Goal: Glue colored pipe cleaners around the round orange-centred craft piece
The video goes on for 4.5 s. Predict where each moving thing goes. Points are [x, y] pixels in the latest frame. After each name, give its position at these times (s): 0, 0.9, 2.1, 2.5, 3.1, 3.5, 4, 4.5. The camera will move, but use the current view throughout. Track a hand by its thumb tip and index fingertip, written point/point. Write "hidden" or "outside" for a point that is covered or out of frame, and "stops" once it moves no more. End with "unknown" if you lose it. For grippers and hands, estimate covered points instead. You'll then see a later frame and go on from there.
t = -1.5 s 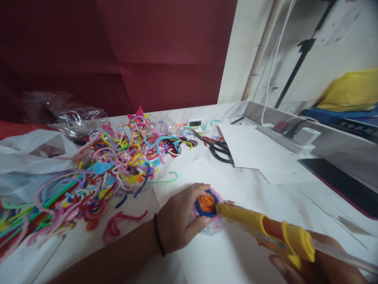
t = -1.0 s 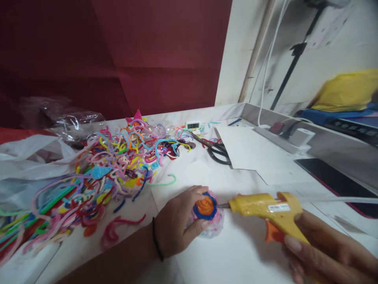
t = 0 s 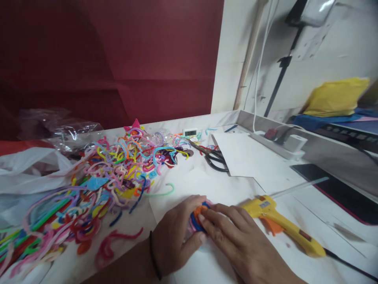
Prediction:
yellow hot glue gun: [270, 213] [270, 213] [270, 213] [270, 213] [270, 213] [270, 213] [270, 213] [261, 213]
left hand: [202, 235]/[206, 204] [200, 234]/[205, 201] [206, 237]/[202, 196] [204, 237]/[204, 197] [205, 240]/[200, 195] [204, 237]/[200, 193] [202, 233]/[200, 197] [201, 226]/[194, 193]

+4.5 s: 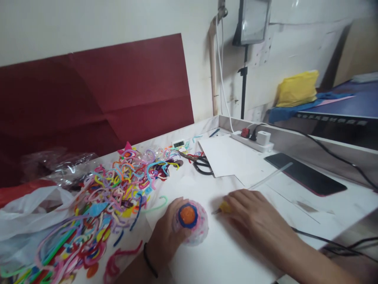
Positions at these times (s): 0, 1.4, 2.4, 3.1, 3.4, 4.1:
yellow hot glue gun: [242, 207] [253, 196] stops
left hand: [189, 228]/[182, 201] [197, 228]/[195, 209] [191, 229]/[194, 210] [191, 224]/[195, 207] [190, 223]/[193, 207] [193, 220]/[191, 202]
right hand: [229, 214]/[222, 206] [208, 240]/[201, 210] [217, 240]/[206, 224] [218, 246]/[201, 233] [217, 240]/[202, 232] [211, 224]/[205, 222]

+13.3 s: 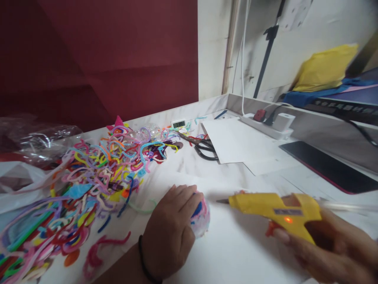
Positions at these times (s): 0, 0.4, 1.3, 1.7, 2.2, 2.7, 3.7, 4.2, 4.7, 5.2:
left hand: [190, 225]/[206, 196] [189, 226]/[205, 199] [188, 224]/[205, 196] [187, 223]/[204, 195] [188, 218]/[202, 194] [188, 218]/[205, 195] [187, 217]/[202, 192] [186, 217]/[199, 190] [187, 219]/[195, 190] [185, 218]/[196, 189]

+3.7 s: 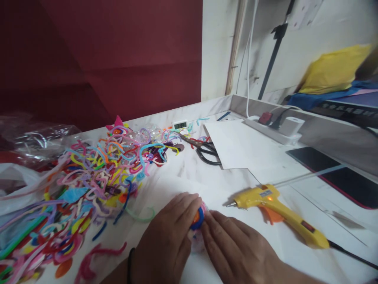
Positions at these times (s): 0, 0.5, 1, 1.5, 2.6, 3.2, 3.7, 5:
round orange-centred craft piece: [198, 222] [196, 226] [195, 230] [196, 233] [195, 231] [193, 222] [196, 228] [189, 223]
left hand: [188, 230]/[205, 203] [187, 230]/[202, 200] [188, 232]/[197, 201] [186, 231]/[199, 200] [187, 232]/[197, 201] [192, 235]/[187, 197] [190, 236]/[183, 192] [162, 177]/[166, 170]
right hand: [218, 240]/[201, 231] [212, 231]/[198, 222] [202, 214]/[197, 230] [204, 219]/[206, 225] [203, 220]/[201, 223] [203, 216]/[190, 211] unknown

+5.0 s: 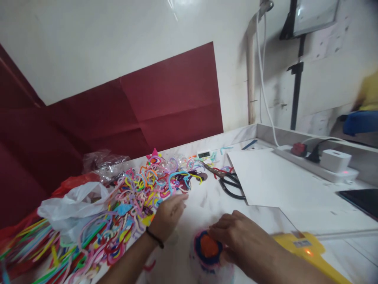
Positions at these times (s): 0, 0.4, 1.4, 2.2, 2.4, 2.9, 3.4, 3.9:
light blue pipe cleaner: [176, 173] [183, 173] [174, 184] [181, 193] [181, 195] [181, 196] [178, 198] [175, 217]
left hand: [187, 202]/[191, 196] [189, 174]/[187, 170] [168, 199]/[167, 203] [173, 212]/[173, 215] [174, 214]/[174, 216] [174, 215]/[175, 217] [171, 216]/[174, 221] [168, 232]/[174, 241]
right hand: [221, 254]/[215, 251] [218, 252]/[216, 250] [222, 250]/[218, 251] [223, 257]/[215, 250] [222, 256]/[211, 247] [225, 263]/[213, 246] [217, 224]/[207, 208] [186, 208]/[183, 211]

